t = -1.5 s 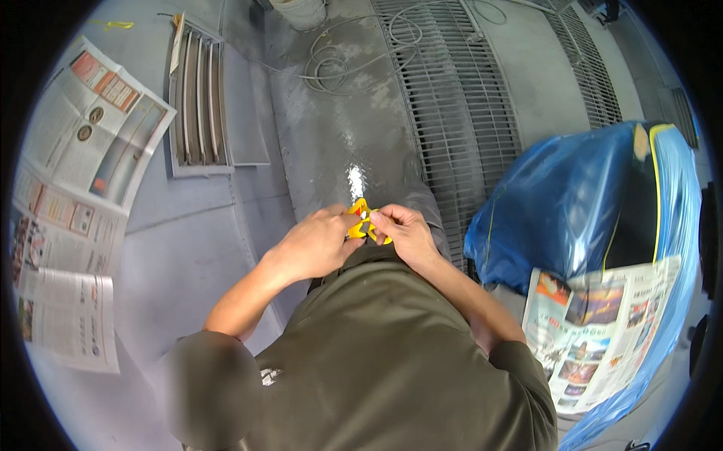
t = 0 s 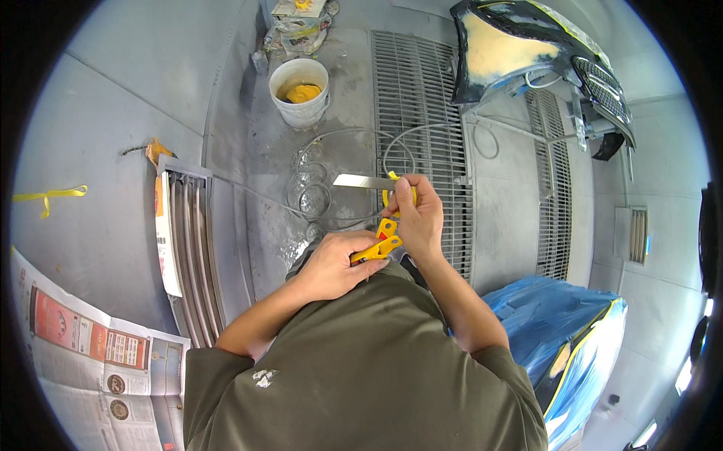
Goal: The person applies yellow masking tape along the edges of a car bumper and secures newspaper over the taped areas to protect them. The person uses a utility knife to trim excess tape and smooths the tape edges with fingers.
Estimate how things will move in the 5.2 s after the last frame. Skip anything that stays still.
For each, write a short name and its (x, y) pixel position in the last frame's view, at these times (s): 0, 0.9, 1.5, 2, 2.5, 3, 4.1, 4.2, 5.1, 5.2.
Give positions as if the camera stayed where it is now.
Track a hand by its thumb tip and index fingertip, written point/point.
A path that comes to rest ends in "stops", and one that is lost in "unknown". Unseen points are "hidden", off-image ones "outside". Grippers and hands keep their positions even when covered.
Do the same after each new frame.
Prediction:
yellow utility knife: (375, 250) (467, 214) (443, 145) (395, 57) (376, 2) outside (226, 52) (226, 48) hidden hidden
roll of yellow masking tape: (398, 195) (466, 179) (455, 128) (425, 49) (403, 20) (427, 12) outside outside (501, 2) outside
loose metal knife blade: (366, 182) (450, 157) (438, 110) (416, 37) (391, 11) (413, 5) outside outside outside outside
left hand: (383, 267)/(384, 251) (452, 232)/(451, 217) (443, 163)/(439, 153) (404, 57)/(411, 72) (366, 15)/(376, 26) outside (223, 66)/(223, 69) (224, 60)/(227, 67) outside outside
right hand: (401, 178)/(392, 185) (475, 162)/(466, 168) (460, 113)/(455, 121) (438, 41)/(431, 46) (409, 14)/(406, 16) (430, 7)/(427, 8) outside outside outside outside

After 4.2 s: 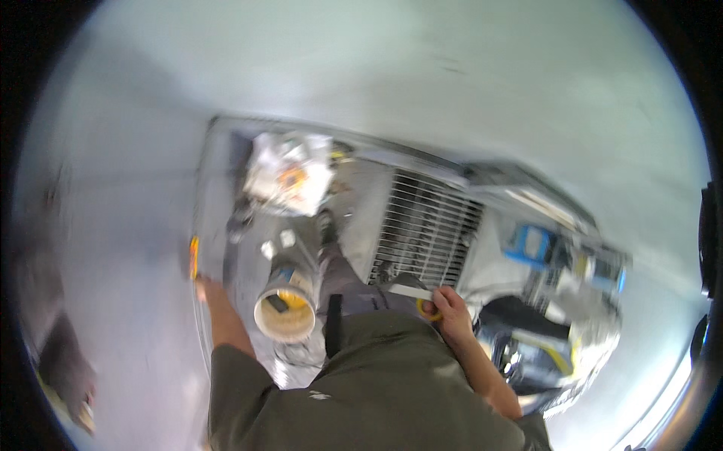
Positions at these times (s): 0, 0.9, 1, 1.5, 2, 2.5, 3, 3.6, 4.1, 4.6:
yellow utility knife: (193, 258) hidden hidden hidden (256, 308) stops
roll of yellow masking tape: (429, 307) (515, 385) (516, 383) (550, 376) (595, 358) (599, 346) stops
loose metal knife blade: (411, 292) (503, 352) (511, 357) (546, 379) (543, 385) (561, 374) stops
left hand: (196, 272)/(202, 272) (524, 367)/(528, 364) (529, 371)/(534, 369) (555, 368)/(551, 377) (597, 356)/(594, 364) (599, 343)/(597, 351) stops
right hand: (435, 291)/(428, 296) (512, 378)/(518, 379) (516, 373)/(522, 376) (549, 379)/(548, 375) (546, 383)/(544, 384) (560, 374)/(565, 377) stops

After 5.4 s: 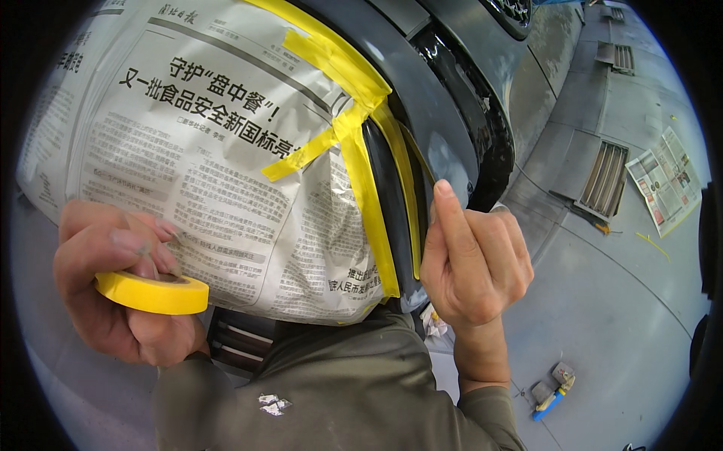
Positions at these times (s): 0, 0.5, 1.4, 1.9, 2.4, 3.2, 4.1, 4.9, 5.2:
roll of yellow masking tape: (152, 291) (152, 290) (150, 289) (149, 290) (147, 290) (139, 284) (154, 278) stops
loose metal knife blade: (419, 154) (422, 166) (422, 189) (424, 201) (426, 213) (426, 228) (440, 177) (415, 123) (419, 140)
left hand: (150, 312)/(125, 234) (154, 320)/(121, 227) (149, 330)/(114, 217) (149, 327)/(110, 211) (145, 315)/(111, 210) (117, 293)/(106, 228) (144, 268)/(127, 218) (149, 274)/(128, 219) (152, 279)/(133, 223)
right hand: (450, 208)/(441, 183) (446, 218)/(442, 195) (439, 231)/(439, 217) (439, 240)/(438, 227) (436, 253)/(439, 235) (436, 265)/(440, 248) (464, 224)/(466, 210) (462, 178)/(460, 155) (458, 193)/(454, 174)

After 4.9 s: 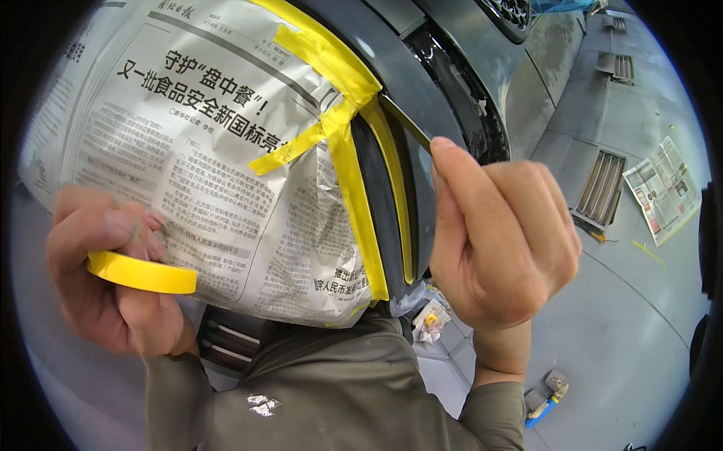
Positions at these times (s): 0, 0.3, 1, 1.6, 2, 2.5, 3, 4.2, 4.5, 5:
loose metal knife blade: (407, 122) (411, 141) (424, 197) (421, 187) (411, 176) (415, 210) (433, 221) (415, 191) (407, 179) (410, 211)
left hand: (135, 264)/(117, 208) (138, 269)/(121, 212) (141, 309)/(110, 206) (144, 313)/(111, 213) (145, 320)/(110, 211) (148, 318)/(104, 212) (145, 319)/(100, 201) (133, 324)/(109, 217) (140, 318)/(101, 202) (131, 316)/(98, 198)
right hand: (453, 179)/(451, 154) (450, 195)/(445, 175) (450, 242)/(446, 225) (441, 237)/(442, 222) (430, 227)/(426, 206) (434, 261)/(429, 237) (452, 261)/(452, 248) (432, 246)/(432, 228) (424, 235)/(421, 212) (420, 261)/(420, 241)

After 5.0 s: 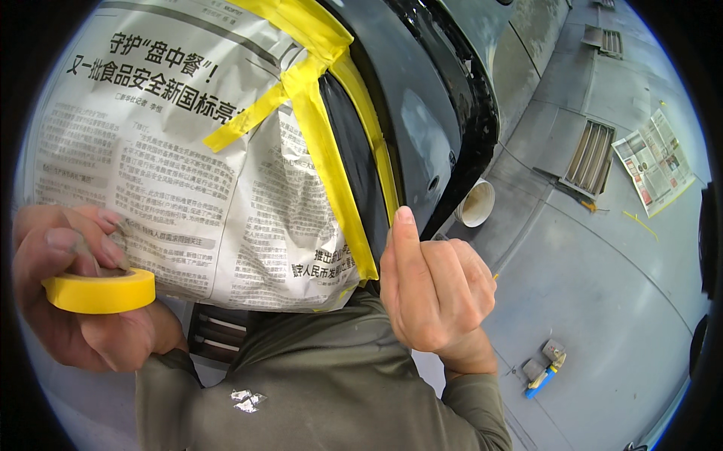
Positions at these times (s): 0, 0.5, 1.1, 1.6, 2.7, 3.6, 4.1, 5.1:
loose metal knife blade: (395, 180) (397, 192) (406, 160) (414, 204) (404, 160) (399, 190) (403, 155) (402, 137)
left hand: (99, 330)/(55, 208) (96, 324)/(58, 213) (92, 318)/(65, 226) (98, 336)/(66, 230) (96, 325)/(66, 230) (91, 335)/(60, 233) (94, 334)/(62, 233) (103, 342)/(61, 224)
right hand: (409, 235)/(408, 212) (419, 244)/(417, 224) (439, 217)/(432, 196) (441, 250)/(437, 232) (424, 219)/(423, 197) (416, 247)/(412, 224) (434, 213)/(435, 195) (440, 199)/(434, 176)

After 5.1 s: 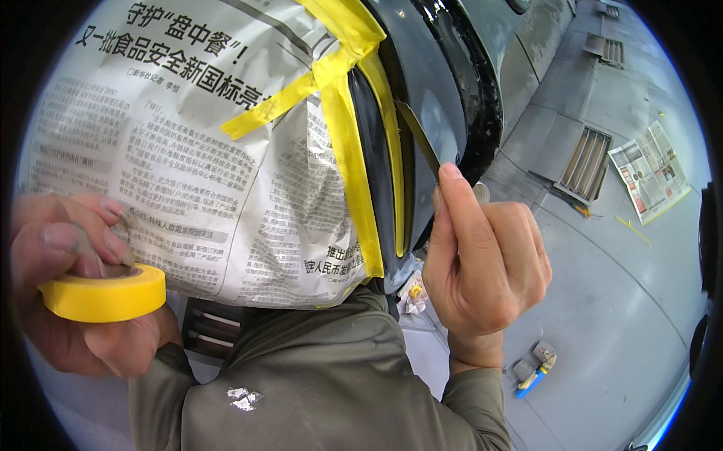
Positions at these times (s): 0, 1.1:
loose metal knife blade: (419, 136) (411, 168)
right hand: (451, 200)/(450, 177) (428, 230)/(426, 203)

